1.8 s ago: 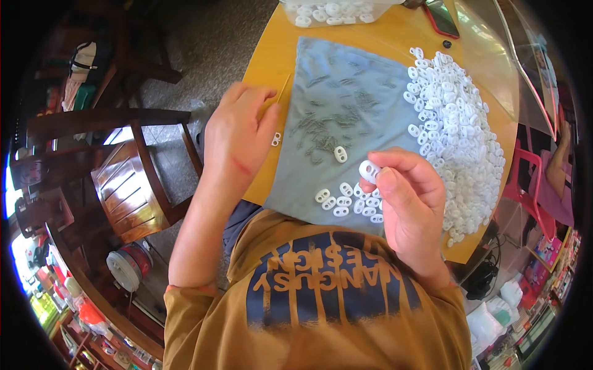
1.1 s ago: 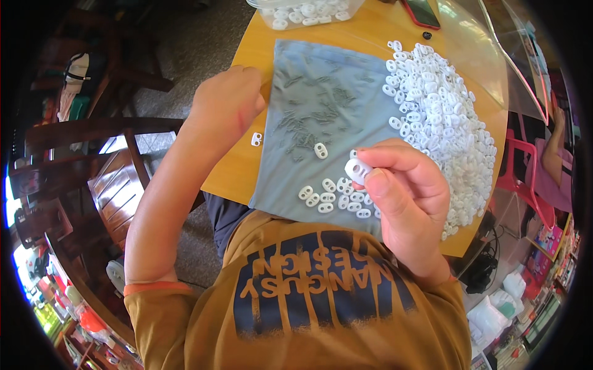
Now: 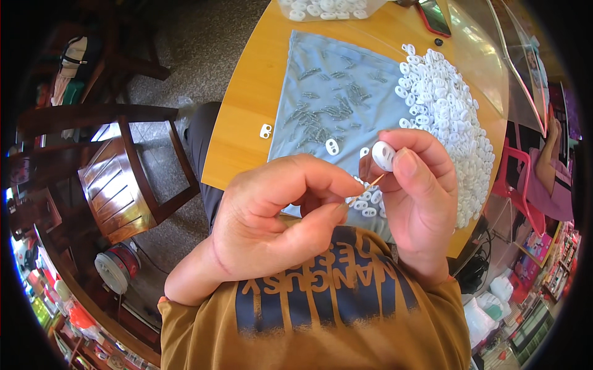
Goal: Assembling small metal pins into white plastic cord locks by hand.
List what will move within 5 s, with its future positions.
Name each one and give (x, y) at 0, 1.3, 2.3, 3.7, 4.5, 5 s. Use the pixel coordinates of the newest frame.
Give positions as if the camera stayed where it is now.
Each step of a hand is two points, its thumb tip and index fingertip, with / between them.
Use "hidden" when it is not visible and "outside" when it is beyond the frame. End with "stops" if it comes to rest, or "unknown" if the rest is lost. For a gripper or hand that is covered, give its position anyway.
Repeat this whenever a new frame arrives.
white oval cord lock shell: (384, 155) (369, 165) (361, 167) hidden (346, 196) (350, 201)
wooden toothpick: (376, 180) hidden hidden hidden (334, 194) (321, 188)
small metal spring: hidden hidden hidden hidden (341, 196) (319, 189)
left hand: (324, 210)/(346, 194) (333, 197)/(347, 185) (322, 178)/(339, 171) (318, 186)/(343, 175) (309, 197)/(325, 194) (302, 192)/(312, 182)
right hand: (407, 160)/(383, 135) (377, 181)/(376, 148) (368, 176)/(362, 150) (356, 189)/(350, 173) (342, 202)/(348, 186) (356, 194)/(340, 189)

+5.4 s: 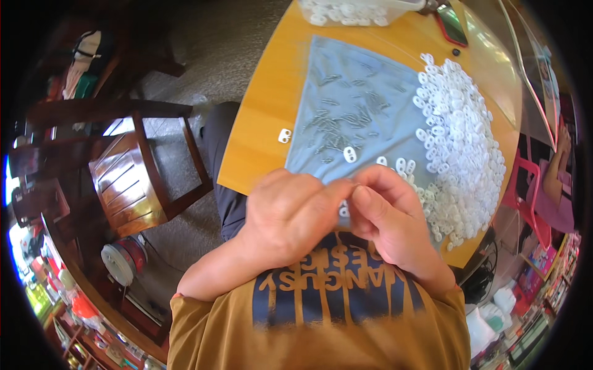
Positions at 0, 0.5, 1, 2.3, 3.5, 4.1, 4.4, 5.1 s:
wooden toothpick: (320, 164) (300, 132) (284, 108) stops
white two-hole cord lock insert: (284, 136) (284, 136) (284, 136) (347, 183) (356, 190) (350, 186) stops
small metal spring: (359, 193) (383, 189) (371, 195) (355, 187) hidden hidden (353, 189) hidden
left hand: (322, 193)/(342, 186) (277, 139)/(283, 133) (261, 132)/(261, 120) (334, 192)/(336, 171) (343, 199)/(354, 181) (337, 192)/(345, 177) (333, 194)/(340, 178) (335, 196)/(341, 183)
right hand: (360, 186)/(353, 195) (392, 184)/(386, 187) (378, 191)/(372, 192) (372, 189)/(356, 186) (361, 196)/(362, 192) (357, 193)/(356, 188) (354, 193)/(353, 179) (355, 196)/(353, 190)

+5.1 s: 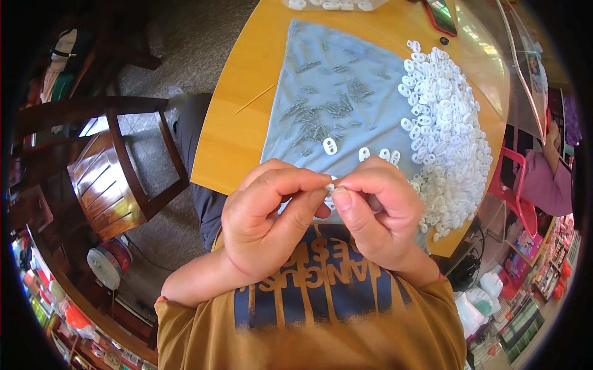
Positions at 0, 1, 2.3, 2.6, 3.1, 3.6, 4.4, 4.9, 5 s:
white oval cord lock shell: hidden (366, 163) (350, 178) (353, 177) (354, 184) (352, 184) (342, 186) stops
white two-hole cord lock insert: (330, 186) (316, 169) (315, 173) (312, 172) (323, 181) (323, 179) (328, 185) (333, 190) (333, 190)
left hand: (317, 192)/(323, 179) (302, 166)/(307, 154) (300, 168)/(309, 158) (297, 168)/(306, 158) (313, 184)/(317, 169) (314, 183)/(316, 168) (317, 193)/(321, 173) (325, 200)/(328, 166) (326, 202)/(330, 165)
right hand: (339, 193)/(337, 187) (376, 165)/(357, 136) (362, 182)/(349, 171) (358, 186)/(340, 158) (363, 200)/(353, 166) (353, 196)/(351, 167) (348, 193)/(341, 168) (355, 190)/(350, 166) (355, 191)/(351, 172)

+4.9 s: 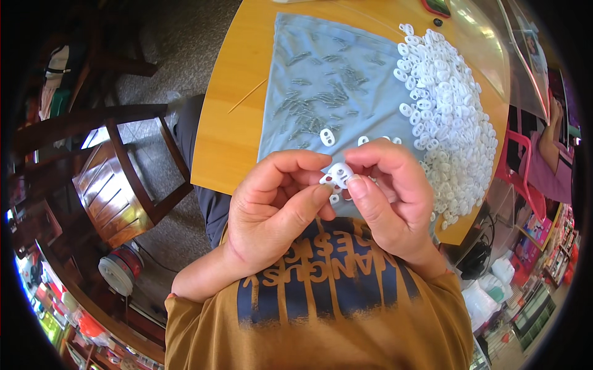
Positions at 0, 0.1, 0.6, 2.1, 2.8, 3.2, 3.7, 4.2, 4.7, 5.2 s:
white two-hole cord lock insert: (330, 182) (330, 183) (341, 194) (343, 189) hidden hidden hidden hidden hidden hidden
left hand: (322, 193)/(323, 158) (323, 196)/(325, 157) (324, 203)/(330, 158) (334, 195)/(332, 174) (318, 93)/(315, 69) (335, 130)/(347, 112) (350, 144)/(370, 131) (401, 170)/(417, 164) (410, 178)/(419, 169) (331, 190)/(343, 172)
right hand: (352, 181)/(344, 156) (353, 182)/(346, 162) (348, 204)/(342, 167) (348, 198)/(340, 160) (319, 270)/(308, 259) (325, 271)/(316, 261) (327, 272)/(317, 263) (323, 280)/(316, 274) (331, 280)/(321, 273) (353, 190)/(343, 181)

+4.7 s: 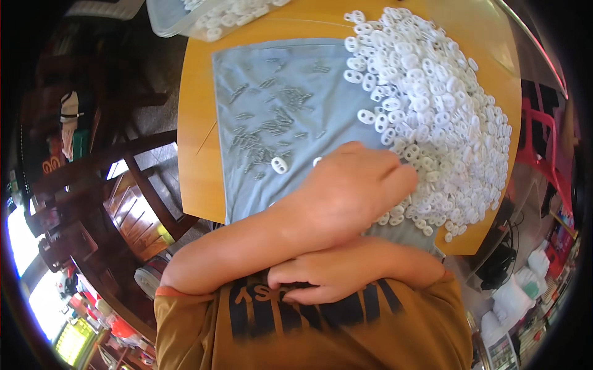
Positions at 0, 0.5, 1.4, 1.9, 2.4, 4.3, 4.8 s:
white two-hole cord lock insert: hidden (286, 198) (349, 174) (275, 188) (242, 204) (254, 211) (267, 210)
left hand: (382, 196)/(390, 185) (280, 219)/(281, 204) (319, 183)/(323, 163) (273, 196)/(269, 181) (240, 207)/(240, 201) (250, 220)/(249, 208) (263, 218)/(257, 211)
right hand: (293, 300)/(287, 291) (291, 221)/(287, 210) (363, 182)/(355, 170) (289, 197)/(289, 194) (331, 134)/(338, 131) (270, 219)/(268, 209) (276, 221)/(263, 222)

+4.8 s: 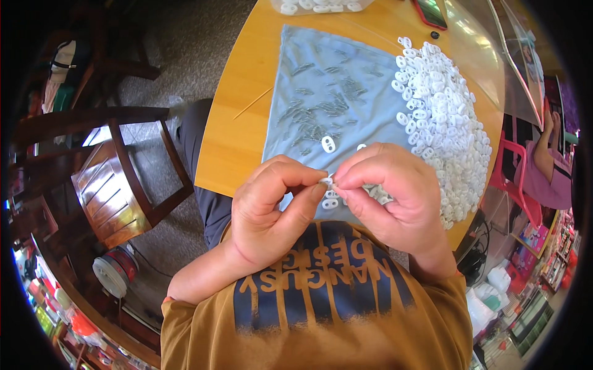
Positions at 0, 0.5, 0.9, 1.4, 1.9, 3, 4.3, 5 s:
white two-hole cord lock insert: (326, 180) (304, 188) (291, 181) (277, 174) (283, 175) (305, 173) (319, 183) (323, 194)
small metal spring: (333, 183) (313, 182) (301, 182) (287, 172) (294, 175) (314, 171) hidden hidden
white oval cord lock shell: (328, 144) (328, 144) (328, 144) (328, 144) (329, 161) (326, 161) (321, 169) (324, 186)
left hand: (318, 190)/(318, 180) (299, 195)/(300, 188) (285, 186)/(286, 177) (269, 176)/(273, 168) (273, 176)/(277, 162) (295, 179)/(294, 165) (308, 198)/(309, 141) (313, 203)/(316, 165)
right hand: (345, 189)/(346, 184) (317, 195)/(318, 190) (331, 178)/(335, 168) (335, 152)/(334, 138) (342, 161)/(335, 145) (336, 174)/(339, 156) (325, 194)/(329, 158) (327, 202)/(329, 176)

